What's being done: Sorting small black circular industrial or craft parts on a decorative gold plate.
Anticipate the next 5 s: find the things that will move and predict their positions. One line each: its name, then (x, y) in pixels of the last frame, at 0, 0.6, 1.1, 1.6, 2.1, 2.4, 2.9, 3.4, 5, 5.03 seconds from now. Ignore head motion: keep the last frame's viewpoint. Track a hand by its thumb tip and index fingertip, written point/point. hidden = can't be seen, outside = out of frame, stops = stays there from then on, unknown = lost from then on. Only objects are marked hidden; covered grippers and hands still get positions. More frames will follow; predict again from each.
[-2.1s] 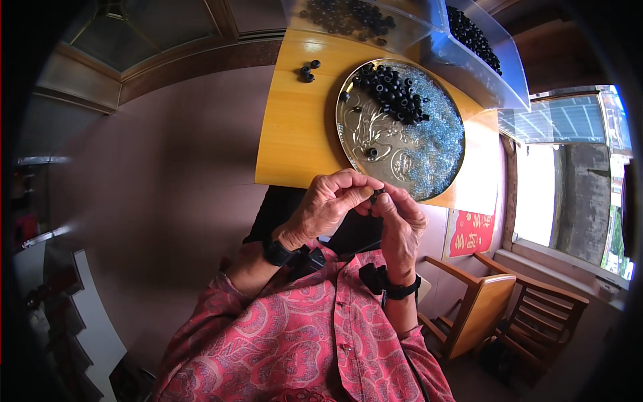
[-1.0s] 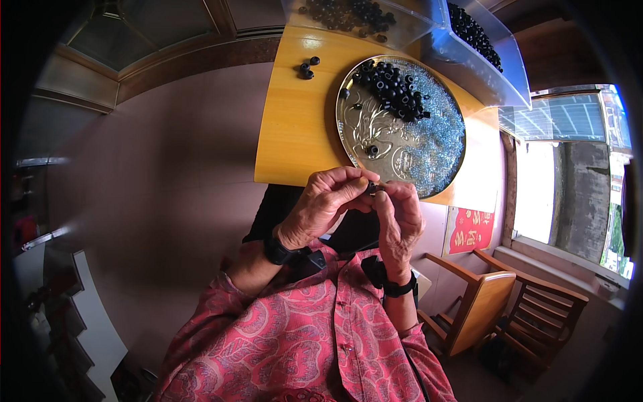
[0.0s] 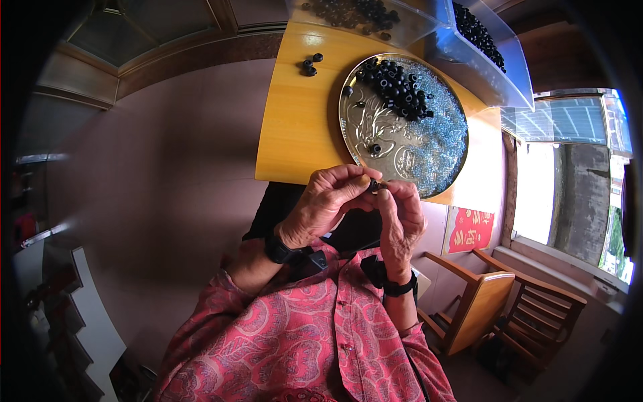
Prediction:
black round plastic cap: (373, 186) (369, 186) (369, 186) (370, 187) (370, 186) (365, 189) (364, 188) (364, 193) stops
left hand: (363, 178)/(378, 175) (362, 178)/(375, 176) (359, 175)/(374, 175) (362, 178)/(375, 175) (365, 184)/(374, 178) (359, 182)/(368, 175) (357, 180)/(367, 179) (360, 185)/(366, 185) (361, 192)/(370, 189) (362, 192)/(370, 189)
right hand: (382, 193)/(384, 191) (375, 193)/(384, 186) (379, 192)/(380, 189) (378, 192)/(383, 191) (373, 193)/(382, 190) (369, 196)/(378, 189) (366, 196)/(377, 188) (366, 199)/(374, 191) (372, 203)/(379, 197) (372, 203)/(379, 197)

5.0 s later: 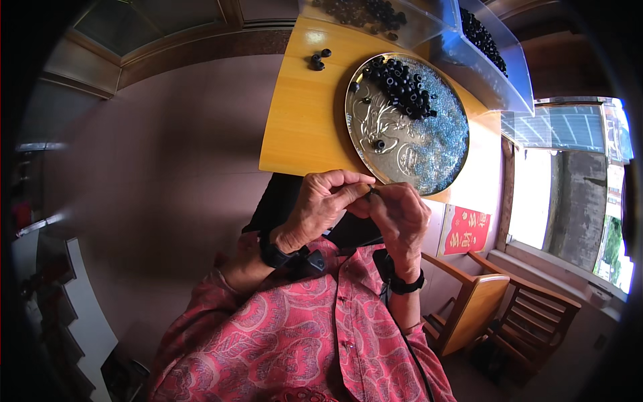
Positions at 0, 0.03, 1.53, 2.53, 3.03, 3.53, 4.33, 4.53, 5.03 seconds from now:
black round plastic cap: (370, 192) (370, 192) hidden (387, 196) (387, 195) (383, 196) (378, 198) stops
left hand: (366, 186)/(374, 183) (366, 186)/(374, 184) (377, 189)/(382, 190) (380, 190)/(390, 184) (382, 188)/(390, 183) (379, 189)/(387, 185) (386, 205)/(384, 191) stops
right hand: (375, 197)/(383, 192) (375, 197)/(383, 192) (378, 203)/(385, 189) (392, 203)/(395, 194) (393, 203)/(397, 195) (389, 204)/(396, 196) (381, 212)/(394, 199) (379, 214)/(393, 200) (387, 211)/(390, 206)

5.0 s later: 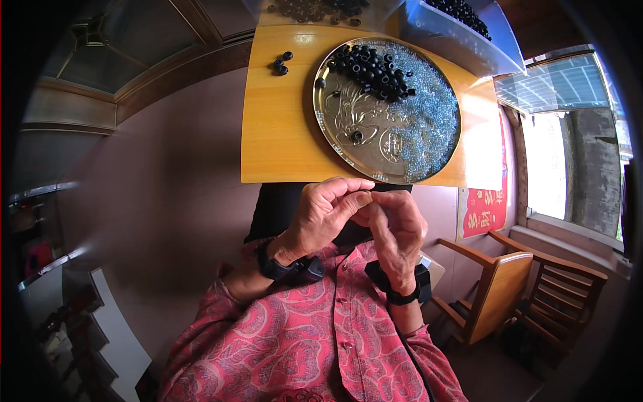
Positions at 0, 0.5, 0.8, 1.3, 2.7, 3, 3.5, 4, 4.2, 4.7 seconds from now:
black round plastic cap: (357, 192) (353, 191) (345, 179) (357, 186) hidden hidden hidden hidden hidden hidden
left hand: (364, 197)/(370, 187) (346, 185)/(360, 182) (331, 170)/(354, 168) (359, 196)/(365, 173) (337, 73)/(336, 70) (336, 98)/(336, 91) (342, 111)/(341, 108) (358, 151)/(363, 143) (356, 149)/(355, 137) (344, 123)/(339, 117)
right hand: (373, 205)/(375, 198) (353, 199)/(357, 170) (343, 211)/(355, 170) (368, 189)/(361, 181) (365, 192)/(361, 192) (358, 192)/(357, 193) (359, 187)/(359, 186) (369, 177)/(369, 168) (374, 177)/(378, 167) (373, 174)/(378, 165)

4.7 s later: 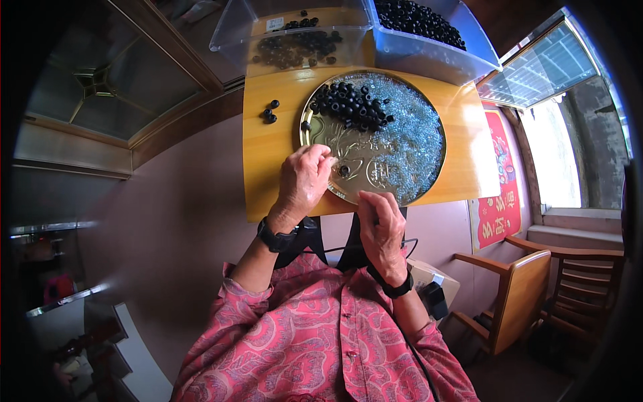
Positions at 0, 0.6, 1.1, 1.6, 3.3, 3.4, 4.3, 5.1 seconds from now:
black round plastic cap: (344, 171) hidden hidden (320, 182) (328, 199) (328, 199) (304, 203) (326, 189)
small black plastic insert: hidden hidden hidden (333, 171) (333, 171) (333, 171) (335, 170) (345, 183)
left hand: (333, 159)/(327, 154) (350, 176)/(347, 168) (343, 182)/(341, 176) (314, 179)/(318, 175) (319, 193)/(331, 187) (318, 193)/(330, 187) (298, 198)/(309, 190) (317, 186)/(332, 179)
right hand: (365, 203)/(366, 194) (384, 186)/(385, 178) (375, 186)/(376, 178) (352, 183)/(352, 172) (362, 206)/(358, 195) (370, 204)/(366, 192) (346, 173)/(345, 164) (357, 184)/(351, 174)

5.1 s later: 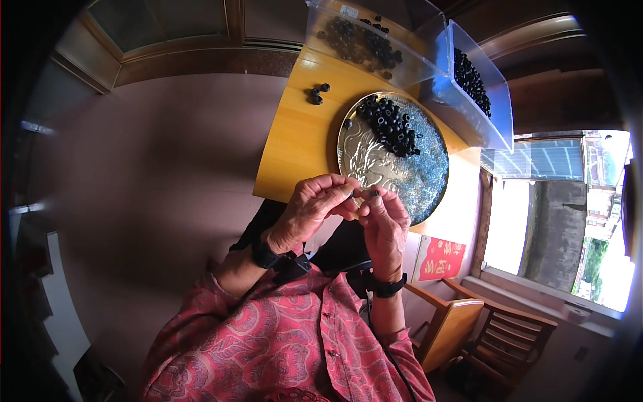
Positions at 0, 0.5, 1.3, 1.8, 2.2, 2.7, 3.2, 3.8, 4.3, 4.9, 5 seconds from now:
black round plastic cap: (356, 193) hidden hidden (357, 201) (358, 202) (357, 203) (358, 207) hidden hidden (352, 200) (350, 193)
small black plastic insert: (374, 194) (372, 198) (370, 199) (364, 203) hidden hidden hidden hidden hidden hidden hidden
left hand: (347, 186)/(359, 185) (353, 192)/(364, 189) (357, 197)/(366, 193) (346, 195)/(361, 189) (347, 197)/(362, 190) (349, 198)/(362, 193) (349, 204)/(358, 198) (349, 209)/(352, 200) (351, 210)/(354, 201) (344, 190)/(358, 192) (345, 179)/(358, 183)
right hand: (380, 198)/(376, 187) (374, 204)/(375, 189) (372, 206)/(374, 193) (365, 208)/(369, 197) (365, 209)/(369, 199) (365, 210)/(368, 200) (365, 214)/(367, 202) (354, 221)/(355, 209) (354, 216)/(355, 209) (329, 219)/(354, 186) (335, 218)/(361, 188)

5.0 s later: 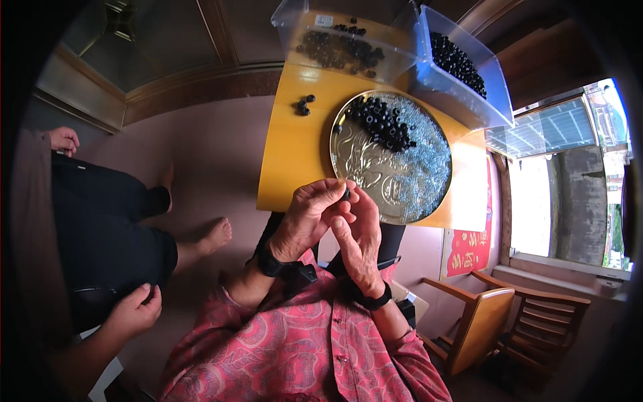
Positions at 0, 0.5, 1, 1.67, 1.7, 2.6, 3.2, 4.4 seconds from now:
left hand: (337, 182)/(353, 183) (353, 14)/(356, 29) (349, 147)/(349, 146) (341, 165)/(344, 163) (340, 163)/(342, 160) unknown
right hand: (333, 221)/(358, 188) (355, 218)/(377, 194) (356, 216)/(364, 203) (361, 209)/(366, 200) (362, 209)/(366, 200) (359, 212)/(360, 202) (356, 213)/(357, 201) (363, 215)/(360, 208)

